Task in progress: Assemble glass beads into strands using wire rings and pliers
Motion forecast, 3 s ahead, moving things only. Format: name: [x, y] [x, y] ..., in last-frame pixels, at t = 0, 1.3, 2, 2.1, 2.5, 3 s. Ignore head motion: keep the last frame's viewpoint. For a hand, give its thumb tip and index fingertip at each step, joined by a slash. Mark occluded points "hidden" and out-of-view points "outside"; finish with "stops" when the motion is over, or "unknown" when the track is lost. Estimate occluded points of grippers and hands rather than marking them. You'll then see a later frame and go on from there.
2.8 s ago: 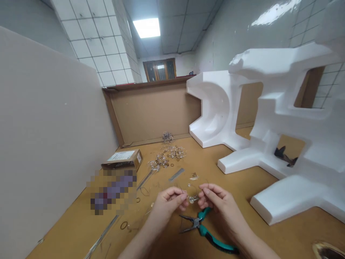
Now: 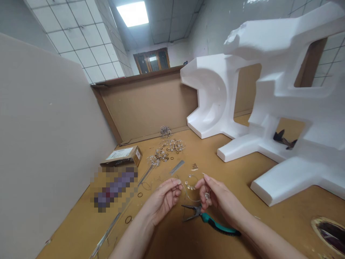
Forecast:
clear glass bead: [180, 187] [181, 185] [184, 184] [184, 184] [186, 185] [187, 189]
left hand: [179, 181]/[179, 183] [182, 187]/[184, 181] [182, 184]/[187, 185] [182, 184]/[187, 185] [184, 189]/[186, 187] [186, 193]/[188, 190]
right hand: [206, 175]/[197, 187] [208, 179]/[197, 187] [206, 182]/[196, 190] [206, 182]/[195, 189] [206, 184]/[195, 191] [207, 188]/[196, 191]

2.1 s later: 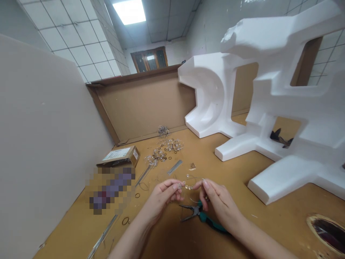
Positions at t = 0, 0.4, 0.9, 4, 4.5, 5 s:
left hand: [179, 185]/[184, 185] [181, 189]/[184, 187] [183, 193]/[185, 191] unknown

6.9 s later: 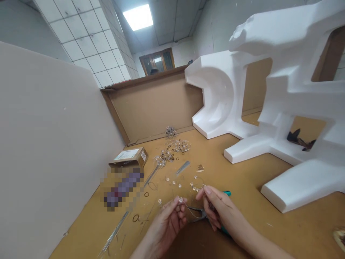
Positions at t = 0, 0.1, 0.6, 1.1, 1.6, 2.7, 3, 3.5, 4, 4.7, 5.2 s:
curved wire strand with glass beads: [201, 206] [201, 207] [200, 209] [193, 207] [193, 208] [190, 218] [191, 225] [191, 226] [195, 224] [200, 204] [204, 198]
clear glass bead: [181, 200] [181, 200] [186, 204] [189, 206] hidden [180, 197] [178, 200] [179, 202] [177, 208] [179, 208] [180, 207]
left hand: [179, 197]/[185, 201] [179, 198]/[186, 201] [186, 205]/[189, 202] [187, 206]/[190, 206] [183, 200]/[184, 198] [175, 198]/[180, 198] [175, 199]/[180, 201] [178, 201]/[183, 204] [180, 207]/[181, 209] [182, 215]/[182, 215] [181, 208]/[181, 207]
right hand: [205, 188]/[197, 198] [205, 188]/[197, 199] [206, 189]/[198, 200] [196, 199]/[191, 203] [196, 200]/[194, 205] [200, 220]/[193, 223] [203, 228]/[194, 232] [204, 230]/[194, 234] [204, 229]/[195, 230] [197, 207]/[204, 221] [198, 199]/[204, 218]

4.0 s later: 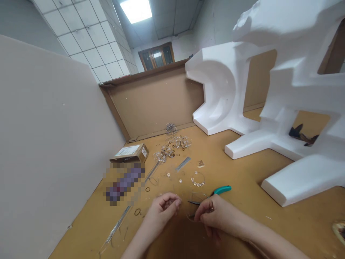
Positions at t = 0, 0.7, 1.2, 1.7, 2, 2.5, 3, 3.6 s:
curved wire strand with glass beads: [195, 217] [200, 198] [204, 192] [205, 188] [207, 188] [207, 188] [206, 190] [206, 190]
clear glass bead: [178, 202] [180, 201] [181, 201] [178, 196] [177, 197] [177, 196] stops
left hand: [180, 201]/[182, 203] [183, 209]/[182, 208] [182, 202]/[182, 201] [176, 195]/[179, 200] [177, 197]/[177, 196] [180, 197]/[177, 195] [180, 197]/[181, 193] [181, 198]/[181, 193]
right hand: [204, 221]/[196, 223] [197, 201]/[204, 214] [199, 193]/[205, 211] [200, 190]/[206, 211] stops

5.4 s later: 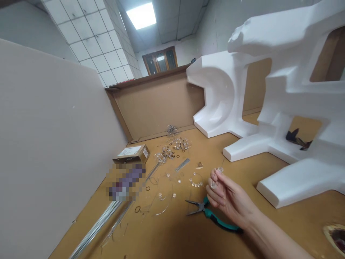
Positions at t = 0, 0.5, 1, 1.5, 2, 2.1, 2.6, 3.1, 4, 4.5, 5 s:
curved wire strand with glass beads: [217, 178] [214, 179] [214, 179] [210, 180] [197, 195] [197, 195] [199, 196] [199, 195] [206, 200] [204, 204] [204, 205]
clear glass bead: [174, 195] [174, 195] [174, 195] [179, 194] [183, 193] [182, 194] [185, 199] [185, 198] [179, 191] stops
right hand: [217, 169]/[217, 181] [215, 171]/[215, 182] [215, 172]/[214, 182] [208, 175]/[206, 185] [201, 185]/[192, 196] [202, 183]/[191, 195] [193, 198]/[193, 199] [192, 198]/[192, 196] [193, 202]/[195, 206] [192, 209]/[194, 213] [194, 211]/[194, 215]

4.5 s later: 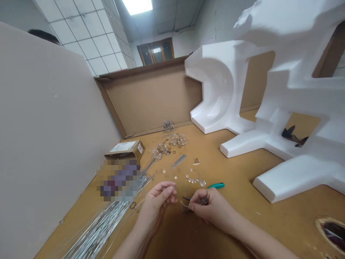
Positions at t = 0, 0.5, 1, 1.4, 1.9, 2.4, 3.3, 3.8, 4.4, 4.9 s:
curved wire strand with glass beads: [202, 201] [201, 202] [202, 202] [202, 202] [202, 202] [202, 200] [189, 196] [189, 196] [188, 205] [202, 199]
clear glass bead: [174, 187] [174, 188] [173, 188] [174, 188] [174, 189] [178, 192] [180, 197] [179, 198] hidden hidden
left hand: [172, 188]/[174, 185] [175, 190]/[175, 185] [175, 191]/[174, 185] [175, 190]/[175, 185] [175, 191]/[175, 186] [179, 194]/[179, 190] [176, 188]/[179, 194] [175, 188]/[178, 193] [183, 195]/[185, 201] [168, 188]/[171, 190]
right hand: [190, 207]/[192, 211] [192, 208]/[191, 213] [192, 209]/[192, 213] [193, 209]/[192, 213] [193, 209]/[192, 212] [190, 205]/[191, 210] [188, 199]/[188, 193] [188, 200]/[187, 195] [187, 208]/[189, 208] [190, 204]/[189, 203]

